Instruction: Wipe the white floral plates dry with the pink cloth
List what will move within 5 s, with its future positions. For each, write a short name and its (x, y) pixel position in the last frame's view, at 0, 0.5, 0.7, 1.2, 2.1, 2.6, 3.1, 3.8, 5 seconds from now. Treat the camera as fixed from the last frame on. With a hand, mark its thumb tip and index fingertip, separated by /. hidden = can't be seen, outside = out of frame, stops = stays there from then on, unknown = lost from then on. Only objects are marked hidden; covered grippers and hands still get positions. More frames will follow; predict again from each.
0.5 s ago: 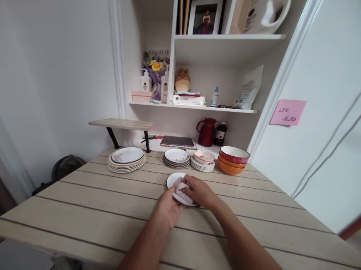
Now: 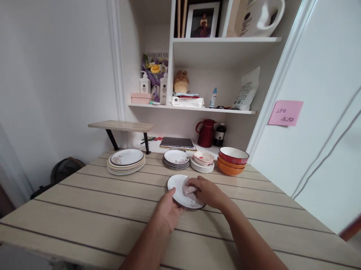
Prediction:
pink cloth: (190, 190) (183, 182) (192, 191) (179, 182) (183, 177) (177, 194) (192, 191) (185, 185) (179, 181)
left hand: (177, 188)/(182, 186) (177, 188)/(181, 186) (177, 188)/(181, 186) (171, 184)/(179, 183) stops
right hand: (197, 192)/(187, 184) (188, 186)/(181, 181) (198, 191)/(189, 187) (182, 184)/(177, 181) (188, 184)/(183, 180) (183, 193)/(178, 191) (201, 194)/(195, 189) (195, 186)/(186, 181) (185, 185)/(181, 181)

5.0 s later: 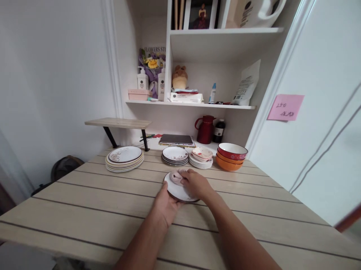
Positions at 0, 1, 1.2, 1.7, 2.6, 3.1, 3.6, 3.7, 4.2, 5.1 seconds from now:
pink cloth: (177, 177) (185, 182) (187, 188) (180, 184) (184, 184) (177, 189) (184, 183) (184, 187) (177, 180) (178, 181)
left hand: (170, 182)/(177, 179) (174, 183)/(178, 181) (174, 183)/(179, 182) (174, 183)/(179, 181) (175, 184)/(179, 182) stops
right hand: (183, 181)/(179, 177) (188, 186)/(187, 181) (190, 192)/(188, 188) (182, 186)/(183, 182) (186, 188)/(186, 184) (180, 193)/(179, 189) (187, 188)/(187, 183) (188, 192)/(186, 187) (181, 186)/(181, 180) (180, 186)/(181, 181)

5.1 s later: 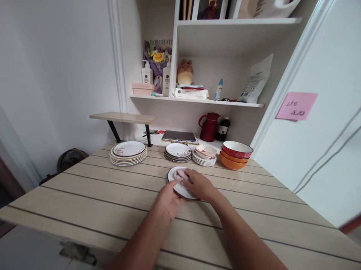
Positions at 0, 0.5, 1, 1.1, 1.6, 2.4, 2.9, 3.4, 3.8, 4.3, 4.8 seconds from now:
pink cloth: (181, 176) (183, 187) (183, 177) (186, 179) (181, 185) (181, 187) (186, 181) (179, 185) (184, 180) (179, 183) (186, 182)
right hand: (183, 182)/(184, 177) (187, 193)/(182, 189) (186, 182)/(186, 178) (189, 184)/(189, 180) (183, 190)/(180, 185) (184, 194)/(182, 190) (190, 187)/(188, 183) (182, 190)/(179, 184) (188, 186)/(187, 180) (180, 189)/(180, 186) (188, 189)/(188, 184)

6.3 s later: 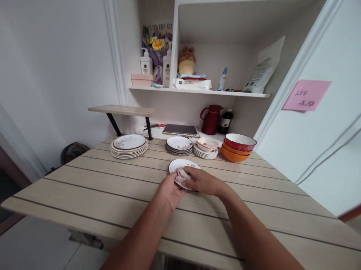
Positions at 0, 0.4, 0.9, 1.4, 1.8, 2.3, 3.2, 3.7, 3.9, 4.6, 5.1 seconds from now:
pink cloth: (182, 178) (182, 171) (182, 177) (184, 174) (181, 177) (183, 171) (183, 176) (181, 176) (181, 176) (181, 176) (179, 168)
right hand: (184, 183)/(182, 179) (184, 178)/(185, 172) (184, 185)/(181, 181) (186, 181)/(186, 178) (182, 182)/(182, 179) (183, 177)/(185, 174) (184, 184)/(183, 181) (183, 183)/(181, 179) (183, 183)/(180, 179) (184, 182)/(182, 178) (185, 169)/(183, 166)

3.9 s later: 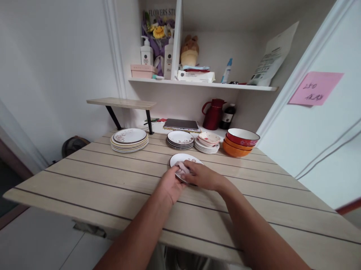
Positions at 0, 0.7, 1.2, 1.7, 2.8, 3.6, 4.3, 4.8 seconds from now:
small white floral plate: (186, 169) (187, 169) (185, 168) (187, 167) (192, 169) (194, 170) (191, 168) (196, 168)
pink cloth: (182, 170) (181, 170) (180, 163) (190, 169) (191, 159) (184, 155) (189, 170) (196, 156)
left hand: (183, 168)/(185, 164) (183, 167)/(185, 164) (182, 167)/(184, 163) (182, 168)/(184, 163) (186, 170)/(187, 164) (189, 173)/(188, 161) (184, 163)/(188, 163) (190, 166)/(190, 162)
right hand: (183, 177)/(181, 173) (185, 176)/(182, 172) (185, 164)/(183, 160) (197, 169)/(187, 167) (193, 160)/(191, 157) (186, 164)/(185, 157) (194, 181)/(188, 175) (199, 161)/(197, 156)

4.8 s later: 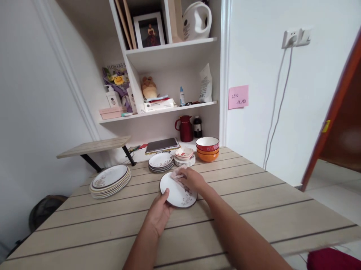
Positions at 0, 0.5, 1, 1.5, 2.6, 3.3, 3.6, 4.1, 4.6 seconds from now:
pink cloth: (178, 176) (169, 193) (180, 181) (168, 187) (172, 184) (168, 190) (173, 184) (167, 191) (175, 190)
left hand: (171, 190)/(172, 185) (165, 188)/(171, 186) (165, 188)/(170, 186) (166, 188)/(171, 186) (164, 188)/(171, 186) (163, 188)/(170, 186) (163, 189)/(170, 186) (163, 189)/(169, 186) (167, 192)/(171, 188)
right hand: (181, 181)/(179, 176) (174, 198)/(168, 194) (185, 185)/(180, 180) (171, 191)/(169, 185) (175, 186)/(172, 180) (171, 192)/(167, 185) (176, 186)/(173, 180) (171, 192)/(167, 186) (179, 192)/(177, 188)

